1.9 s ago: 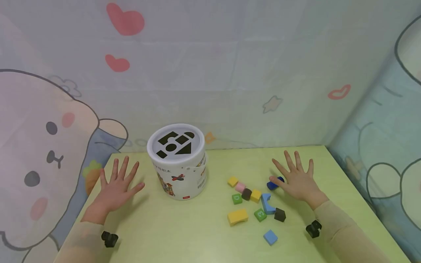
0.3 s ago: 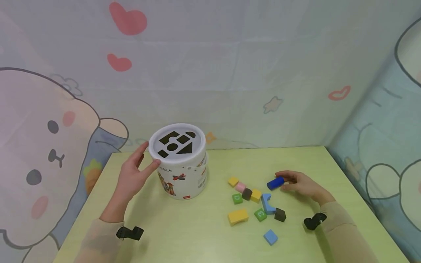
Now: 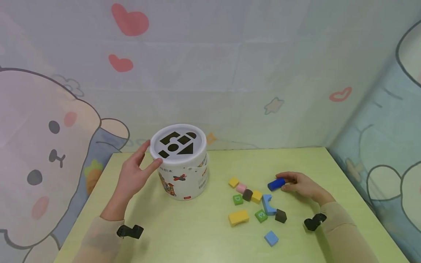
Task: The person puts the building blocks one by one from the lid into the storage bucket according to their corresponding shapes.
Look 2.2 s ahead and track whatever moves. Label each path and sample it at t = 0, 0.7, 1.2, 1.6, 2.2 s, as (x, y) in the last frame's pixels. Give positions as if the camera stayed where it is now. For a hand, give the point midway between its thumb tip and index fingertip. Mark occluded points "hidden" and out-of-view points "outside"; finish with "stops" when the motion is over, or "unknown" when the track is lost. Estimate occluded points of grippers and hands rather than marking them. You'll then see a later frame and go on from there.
dark blue cylinder block: (276, 184) (278, 181) (273, 165) (262, 151) (224, 130)
right hand: (273, 178) (275, 176) (272, 160) (261, 147) (227, 125)

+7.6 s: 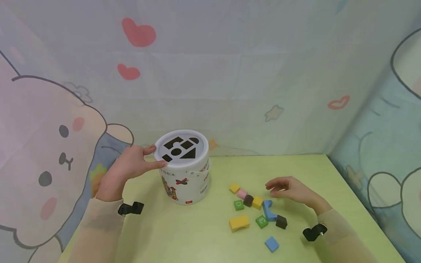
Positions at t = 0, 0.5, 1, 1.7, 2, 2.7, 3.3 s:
right hand: (264, 186) (266, 193) (267, 200) (264, 202) stops

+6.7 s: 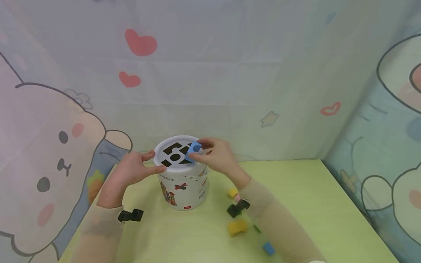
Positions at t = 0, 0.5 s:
light blue arch block: (193, 151) (178, 146)
right hand: (193, 149) (178, 144)

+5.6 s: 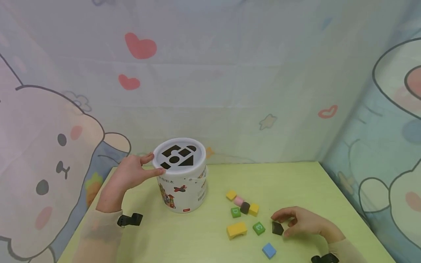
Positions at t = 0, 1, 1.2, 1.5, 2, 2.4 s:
dark brown triangular block: (278, 229) (277, 229) (278, 229) (279, 229) (279, 223) (278, 216)

